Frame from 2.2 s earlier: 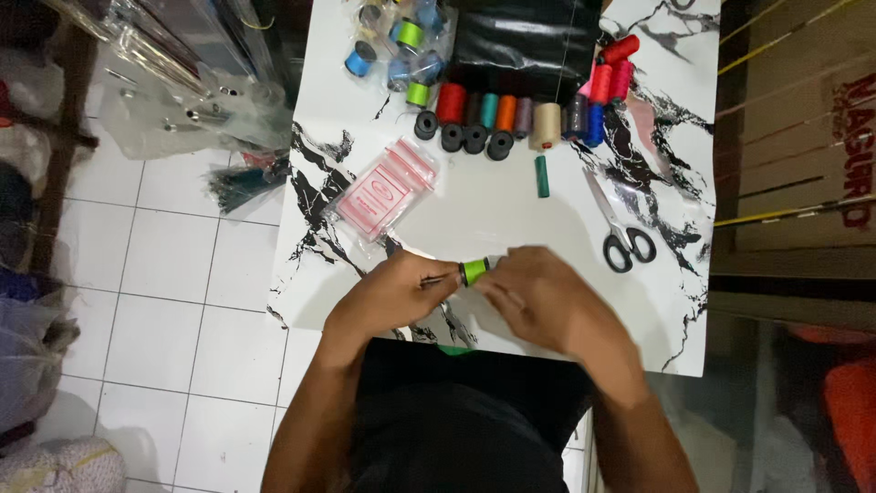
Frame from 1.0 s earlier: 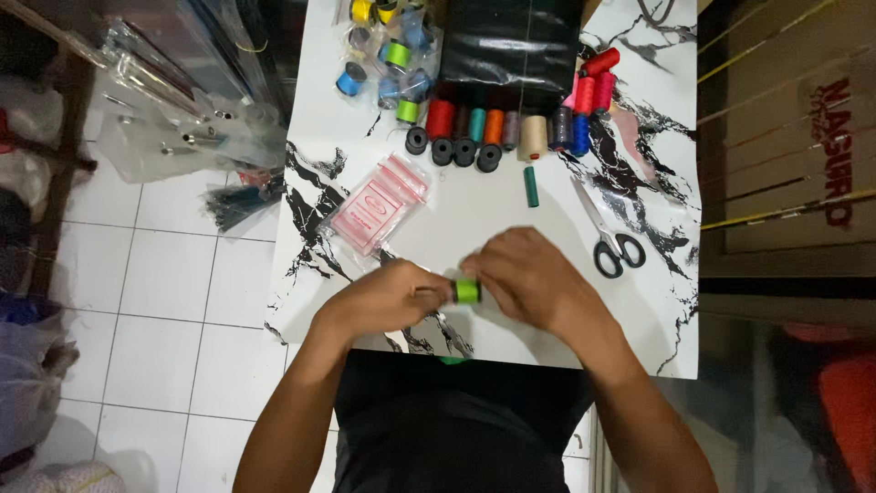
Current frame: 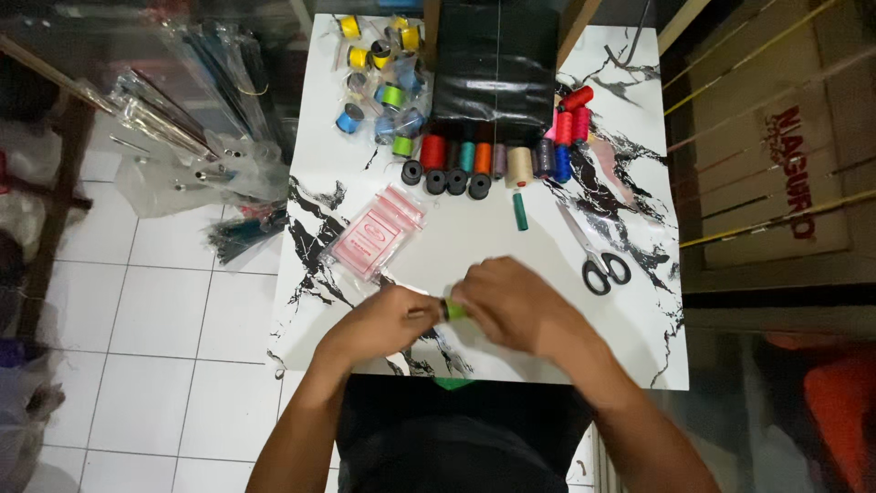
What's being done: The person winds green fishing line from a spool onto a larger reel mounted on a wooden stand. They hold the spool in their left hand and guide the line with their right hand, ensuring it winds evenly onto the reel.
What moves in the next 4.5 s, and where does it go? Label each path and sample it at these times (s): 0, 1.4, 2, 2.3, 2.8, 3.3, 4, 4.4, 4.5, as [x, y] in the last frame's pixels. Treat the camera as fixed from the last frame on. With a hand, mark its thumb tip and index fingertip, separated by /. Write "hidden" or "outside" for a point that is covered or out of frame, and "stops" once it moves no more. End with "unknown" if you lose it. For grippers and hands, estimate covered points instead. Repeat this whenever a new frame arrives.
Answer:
small black spool of green line: [453, 310] [458, 278] [439, 261] [475, 316] [475, 325] [470, 320] [441, 272] [460, 304] [450, 289]
left hand: [430, 314]/[443, 314] [438, 291]/[449, 280] [422, 277]/[428, 269] [446, 324]/[466, 323] [446, 330]/[466, 331] [444, 325]/[461, 319] [422, 286]/[440, 289] [432, 318]/[452, 305] [422, 302]/[440, 291]
right hand: [461, 303]/[465, 306] [458, 302]/[456, 305] [456, 316]/[464, 326] [466, 285]/[469, 289] [468, 278]/[472, 285] [465, 274]/[462, 279] [458, 309]/[453, 309] [466, 287]/[463, 287] [460, 299]/[465, 302]

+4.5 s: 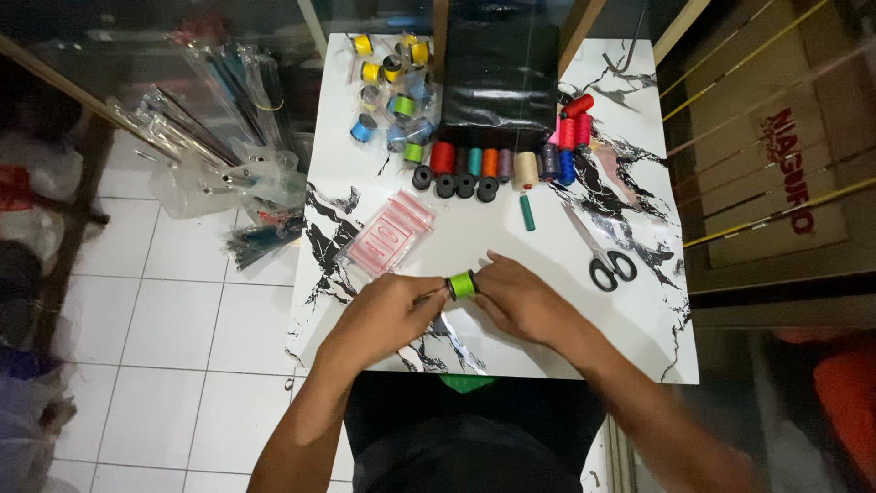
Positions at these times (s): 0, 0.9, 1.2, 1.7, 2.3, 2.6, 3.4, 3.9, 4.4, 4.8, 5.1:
small black spool of green line: [463, 285] [443, 261] [477, 291] [460, 275] [490, 316] [463, 272] [458, 267] [461, 273] [476, 290] [484, 309] [448, 257]
left hand: [436, 297]/[452, 287] [427, 283]/[434, 272] [454, 307]/[465, 297] [445, 285]/[460, 279] [469, 324]/[489, 314] [447, 285]/[460, 288] [440, 287]/[454, 279] [444, 285]/[455, 274] [450, 301]/[470, 289] [454, 310]/[464, 302] [426, 271]/[430, 259]
right hand: [471, 298]/[477, 301] [471, 307]/[477, 305] [477, 259]/[483, 268] [478, 304]/[479, 298] [489, 273]/[483, 269] [478, 305]/[479, 301] [474, 299]/[478, 298] [467, 313]/[474, 312] [484, 281]/[490, 289] [486, 266]/[474, 266] [482, 297]/[472, 299]

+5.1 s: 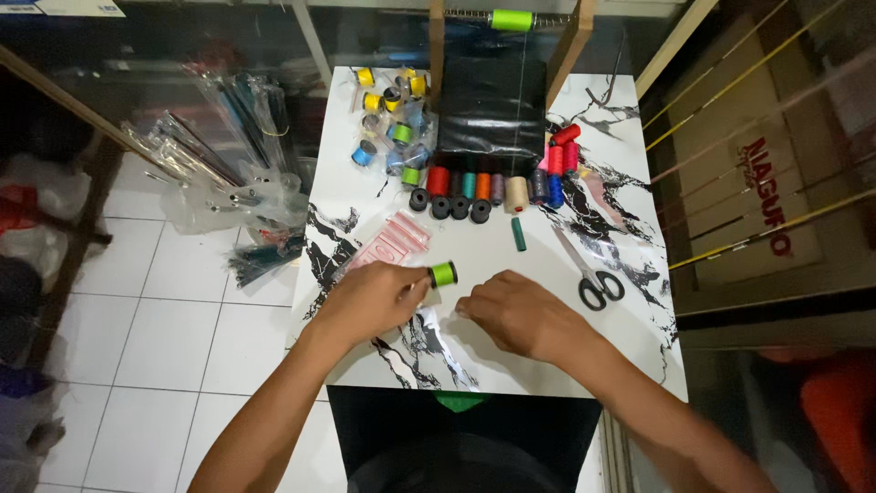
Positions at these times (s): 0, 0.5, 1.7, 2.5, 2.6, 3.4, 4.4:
small black spool of green line: [442, 274] [441, 276] [447, 272] [464, 303] [468, 314] [449, 273] [442, 265]
left hand: [421, 286]/[425, 276] [422, 284]/[425, 273] [426, 283]/[440, 283] [441, 309]/[450, 304] [442, 315]/[454, 309] [429, 286]/[437, 275] [425, 281]/[430, 274]
right hand: [475, 313]/[465, 315] [467, 319]/[461, 324] [460, 305]/[470, 317] [473, 289]/[473, 303] [470, 280]/[470, 290] [465, 315]/[471, 324] [461, 307]/[468, 318]

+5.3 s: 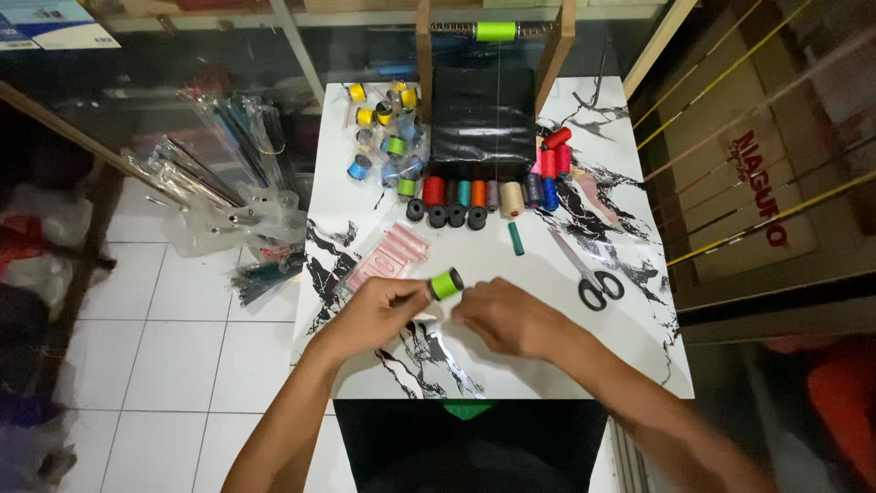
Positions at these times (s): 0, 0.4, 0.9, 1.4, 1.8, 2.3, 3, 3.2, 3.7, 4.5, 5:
small black spool of green line: [445, 285] [457, 307] [460, 312] [465, 309] [438, 307] [447, 291] [459, 320] [442, 293] [459, 331] [455, 321] [451, 300]
left hand: [428, 299]/[439, 288] [433, 321]/[451, 312] [435, 320]/[449, 314] [439, 319]/[451, 307] [414, 317]/[425, 319] [435, 303]/[446, 302] [433, 329]/[451, 325] [421, 307]/[438, 299] [440, 336]/[456, 331] [429, 337]/[442, 330] [427, 326]/[435, 314]
right hand: [462, 319]/[461, 326] [473, 301]/[474, 304] [463, 292]/[462, 299] [461, 281]/[460, 289] [458, 309]/[466, 317] [458, 317]/[467, 328] [457, 293]/[464, 302] [468, 289]/[467, 302] [457, 305]/[458, 309] [456, 330]/[450, 337] [453, 341]/[441, 342]

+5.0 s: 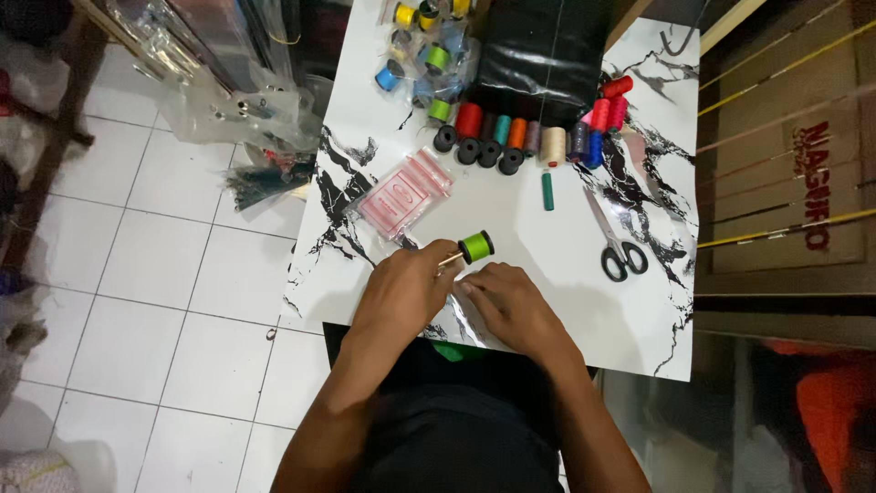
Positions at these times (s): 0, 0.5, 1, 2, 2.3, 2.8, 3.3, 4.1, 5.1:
small black spool of green line: [476, 246] [473, 252] [494, 272] [458, 224] [484, 267] [480, 274] [482, 262] [489, 254] [478, 255]
left hand: [447, 269]/[456, 257] [453, 265]/[459, 259] [470, 282]/[489, 269] [434, 240]/[447, 226] [457, 276]/[478, 259] [456, 276]/[470, 270] [461, 262]/[475, 258] [464, 260]/[478, 251] [463, 260]/[473, 251]
right hand: [467, 289]/[454, 288] [485, 286]/[474, 285] [491, 239]/[491, 239] [476, 275]/[477, 272] [489, 226]/[484, 224] [492, 230]/[488, 237] [493, 260]/[493, 270] [501, 223]/[498, 227] [491, 267]/[490, 276]

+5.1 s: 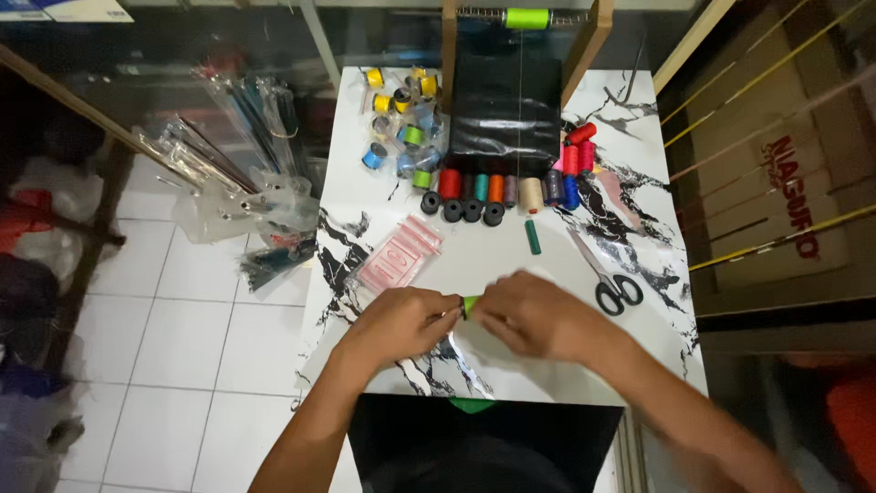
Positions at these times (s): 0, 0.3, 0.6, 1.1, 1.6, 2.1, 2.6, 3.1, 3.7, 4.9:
small black spool of green line: [469, 307] [469, 296] [468, 302] [464, 293] [457, 282] [455, 282] [457, 284] [462, 297] stops
left hand: [455, 314]/[465, 304] [447, 306]/[459, 292] [450, 313]/[460, 303] [444, 305]/[453, 288] [437, 295]/[447, 282] [435, 292]/[445, 281] [437, 297]/[449, 287] [441, 314]/[458, 301] [445, 315]/[462, 315] [450, 307]/[457, 326]
right hand: [480, 317]/[482, 326] [489, 303]/[489, 307] [479, 314]/[479, 322] [474, 316]/[489, 325] [478, 326]/[491, 337] [479, 319]/[483, 327] [484, 299]/[480, 305] [477, 292]/[474, 297] [480, 308]/[481, 314] [481, 307]/[476, 323]

